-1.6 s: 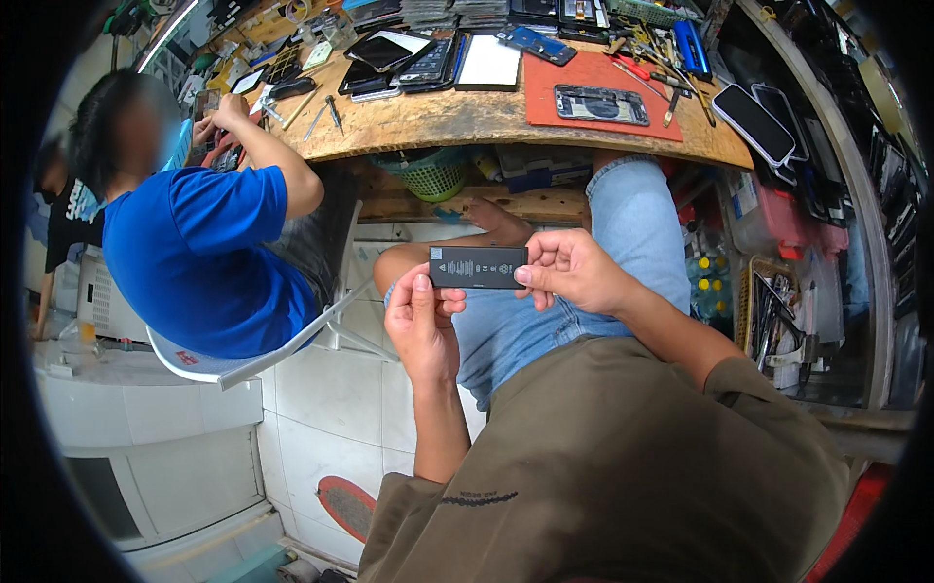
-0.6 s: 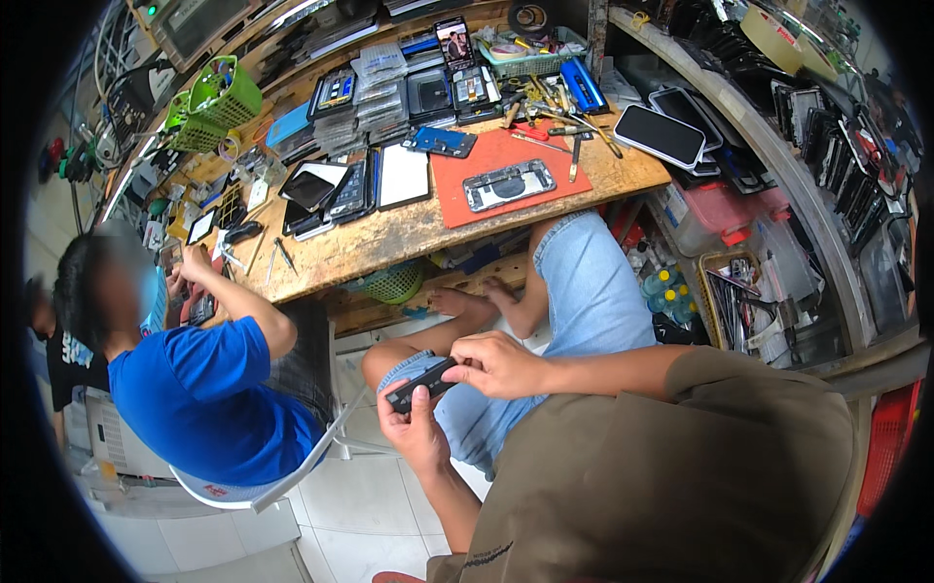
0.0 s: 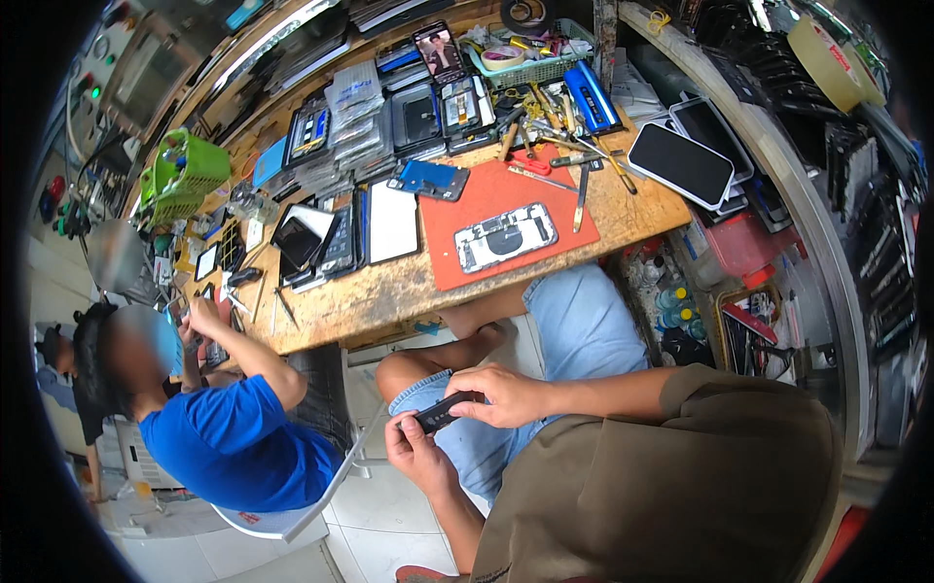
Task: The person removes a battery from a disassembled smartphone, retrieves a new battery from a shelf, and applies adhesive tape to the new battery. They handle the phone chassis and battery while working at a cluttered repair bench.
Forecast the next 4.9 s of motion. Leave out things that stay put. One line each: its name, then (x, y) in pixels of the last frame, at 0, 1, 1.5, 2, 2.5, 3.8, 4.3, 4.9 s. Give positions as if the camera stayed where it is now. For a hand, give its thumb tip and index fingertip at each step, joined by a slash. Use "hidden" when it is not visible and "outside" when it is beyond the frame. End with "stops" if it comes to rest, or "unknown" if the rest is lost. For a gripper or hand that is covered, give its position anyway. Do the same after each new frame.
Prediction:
black phone battery: (442, 412) (512, 208) (453, 265) (506, 167) (520, 180) stops
small pink tape roll: hidden hidden hidden hidden (508, 5) (527, 17) (473, 120) (300, 404)
left hand: (403, 421)/(411, 418) (466, 203)/(463, 189) (443, 276)/(427, 254) (348, 326)/(354, 316) (346, 331)/(351, 325) (357, 326)/(358, 324) (417, 244)/(404, 228) (294, 397)/(294, 395)
right hand: (457, 412)/(457, 402) (546, 221)/(538, 204) (473, 267)/(469, 261) (524, 164)/(531, 166) (556, 91)/(566, 92) (540, 28)/(542, 29) (476, 128)/(470, 134) (508, 65)/(506, 66)

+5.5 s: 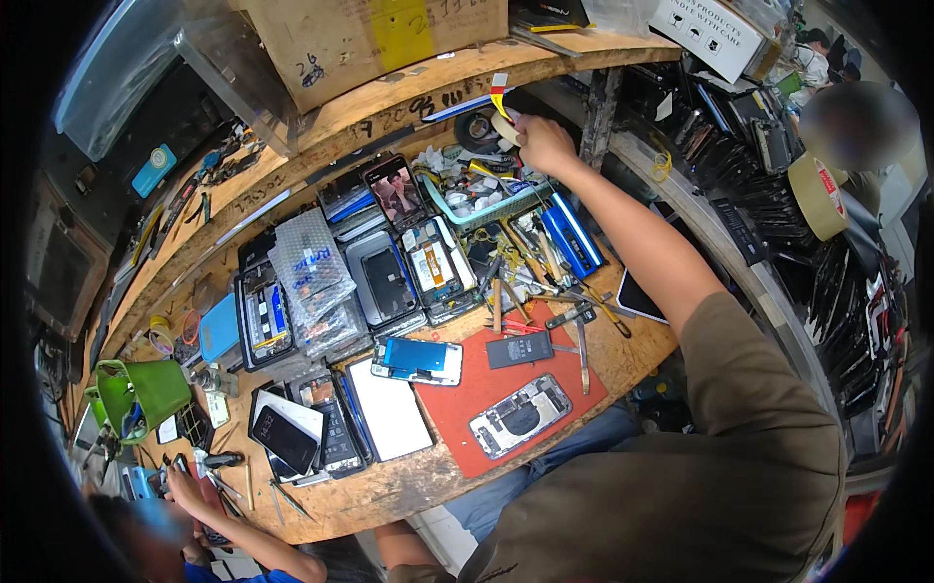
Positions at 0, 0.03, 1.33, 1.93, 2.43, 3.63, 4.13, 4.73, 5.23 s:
cream masking tape roll: (505, 127) (503, 127) (476, 130) stops
purple adhesive strip sheet: hidden hidden hidden hidden hidden (508, 167) (508, 167) (508, 167) (483, 143)
left hand: (336, 479)/(333, 479) (336, 478)/(332, 478) (390, 491)/(388, 490) (395, 492)/(393, 489) (395, 491)/(392, 488) (394, 491)/(391, 487) (392, 487)/(389, 485) stops
right hand: (521, 142)/(517, 133) (520, 145)/(515, 134) (518, 188)/(517, 171) (487, 208)/(471, 187) (475, 180)/(463, 168) (504, 157)/(506, 141) (498, 166)/(499, 155) (477, 126)/(485, 130) (481, 134)/(476, 131)

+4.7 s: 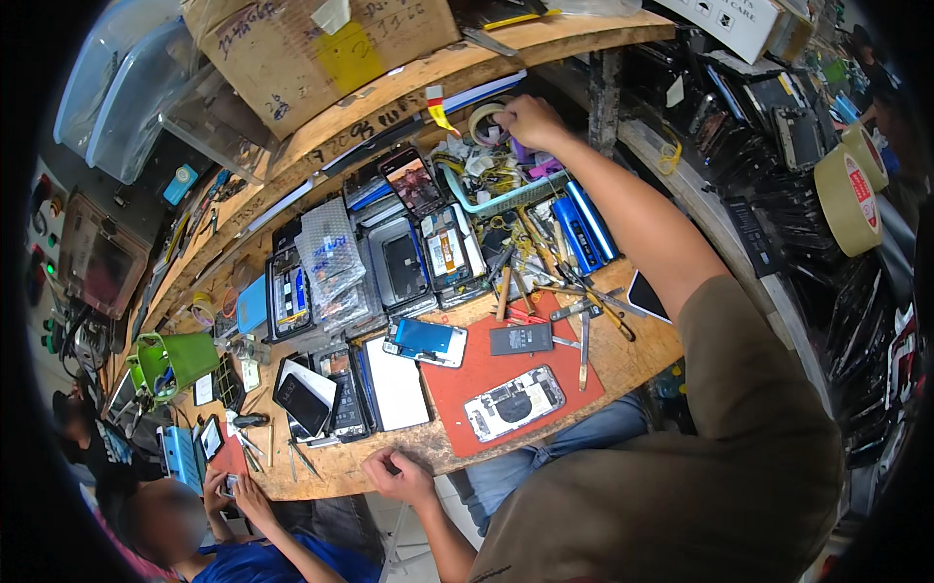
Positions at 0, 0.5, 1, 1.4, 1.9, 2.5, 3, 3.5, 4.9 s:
blue and white adhesive strip: hidden (483, 135) (492, 306) (464, 365) (424, 471) (446, 443) (427, 419) (430, 315) (438, 284)
purple adhesive strip sheet: (521, 150) (492, 138) (474, 301) (476, 202) (547, 167) stops
red-handled snips: (525, 315) (525, 315) (525, 315) (525, 315) (525, 315) (521, 320) (518, 324) (545, 285) (504, 279)
left hand: (393, 457)/(391, 455) (390, 456)/(389, 452) (467, 295)/(467, 281) (435, 339)/(439, 338) (395, 441)/(398, 430) (418, 412)/(434, 416) (409, 401)/(401, 382) (424, 303)/(430, 307) (428, 294)/(425, 291)
right hand: (496, 118)/(506, 121) (497, 126)/(492, 123) (496, 286)/(494, 285) (494, 199)/(493, 199) (576, 204)/(570, 192) (519, 318)/(521, 310) (532, 328)/(514, 301) (561, 278)/(538, 256) (502, 266)/(488, 273)

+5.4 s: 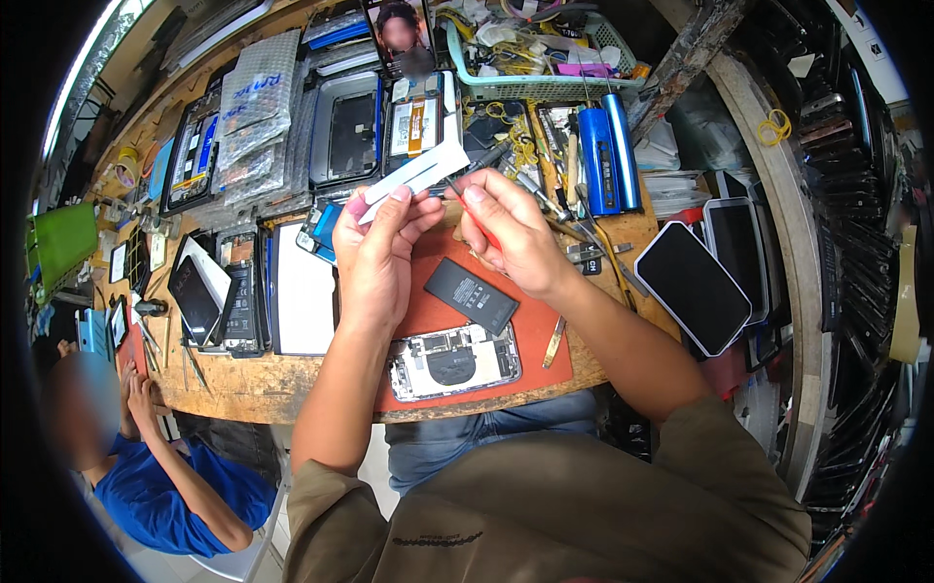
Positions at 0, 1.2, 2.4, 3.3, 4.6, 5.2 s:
blue and white adhesive strip: (414, 178) (452, 185) (447, 168) (445, 181) (443, 219) (442, 217)
red-handled snips: (476, 216) (495, 201) (471, 200) (461, 198) hidden hidden
left hand: (398, 191)/(399, 184) (431, 207)/(422, 221) (428, 199)/(432, 197) (419, 190)/(419, 186) (453, 227)/(459, 221) (453, 223)/(456, 218)
right hand: (474, 188)/(451, 198) (459, 200)/(456, 199) (462, 196)/(450, 201) (464, 197)/(450, 200) (475, 208)/(466, 198) (473, 207)/(469, 211)

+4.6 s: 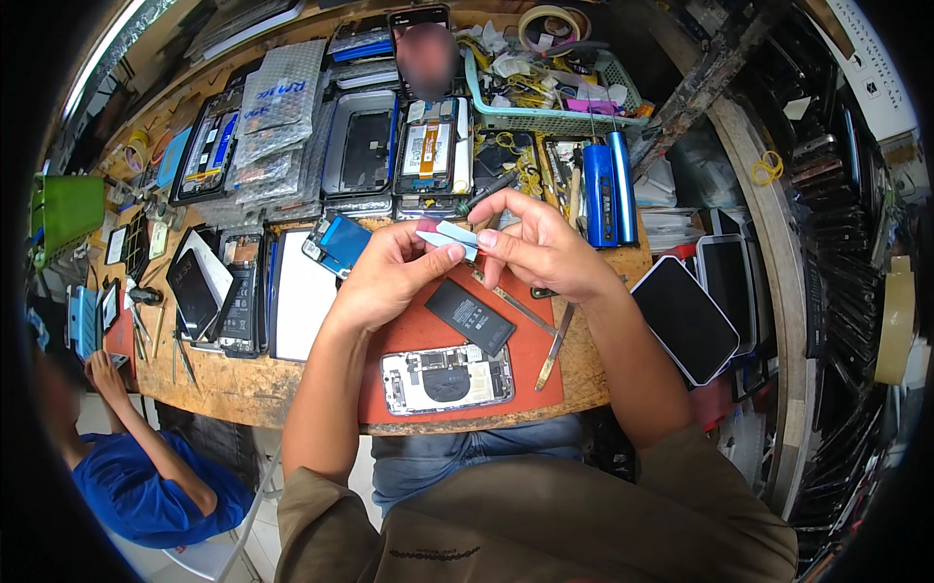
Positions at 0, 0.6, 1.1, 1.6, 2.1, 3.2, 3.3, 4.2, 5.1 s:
blue and white adhesive strip: (450, 240) (448, 238) (453, 243) (461, 230) (468, 245) (474, 256) (475, 256) (443, 224) (434, 214)
red-handled snips: hidden hidden hidden hidden hidden (497, 263) (500, 263) (545, 83) (541, 63)
left hand: (459, 249)/(463, 244) (458, 245)/(461, 240) (468, 250)/(472, 246) (451, 229)/(462, 235) (460, 242)/(469, 251) (458, 236)/(463, 255) (460, 237)/(462, 256) (435, 210)/(428, 234) (432, 209)/(425, 227)
right hand: (482, 232)/(472, 222) (479, 231)/(475, 235) (469, 236)/(466, 236) (478, 224)/(478, 232) (473, 224)/(467, 239) (478, 220)/(469, 233) (479, 220)/(471, 235) (541, 50)/(542, 62) (545, 36)/(530, 51)

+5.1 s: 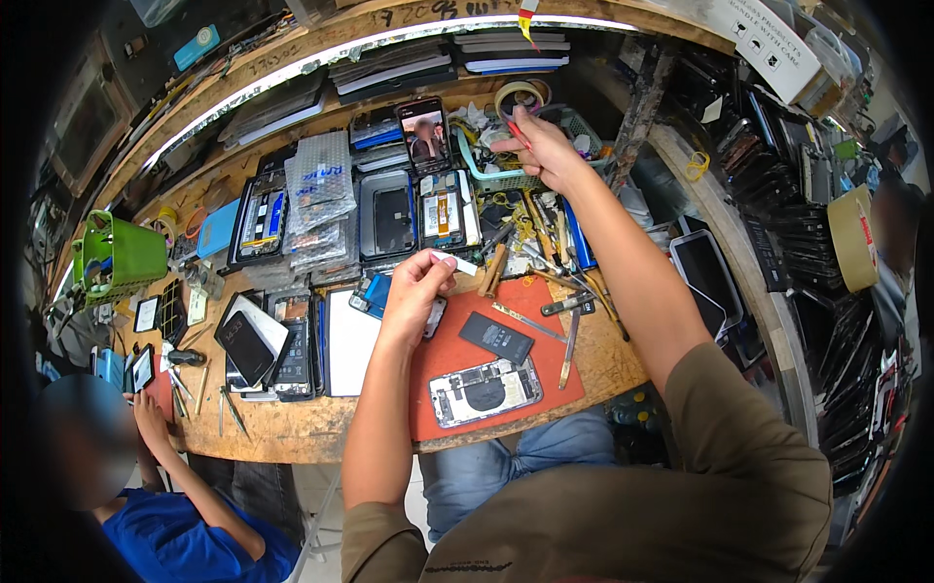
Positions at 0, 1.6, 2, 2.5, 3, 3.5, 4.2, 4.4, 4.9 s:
black phone battery: (496, 338) (489, 331) (496, 303) stops
blue and white adhesive strip: (455, 262) (423, 249) (421, 244) (460, 261) (474, 265) (455, 252) (477, 267) (485, 274) (482, 279)
red-handled snips: (517, 131) hidden (521, 283) (534, 254) (535, 284) (514, 252) hidden hidden hidden
left hand: (453, 259)/(450, 274) (416, 244)/(418, 258) (415, 243)/(419, 253) (456, 258)/(455, 266) (470, 264)/(469, 263) (451, 254)/(453, 248) (471, 270)/(456, 248) (479, 274)/(465, 252) (475, 273)/(466, 255)
right hand: (515, 109)/(506, 123) (493, 345)/(494, 316) (497, 302)/(514, 299) (497, 256)/(500, 264) (502, 265)/(486, 258) (513, 245)/(490, 240) (497, 269)/(485, 271) (496, 273)/(488, 279) (493, 272)/(484, 279)

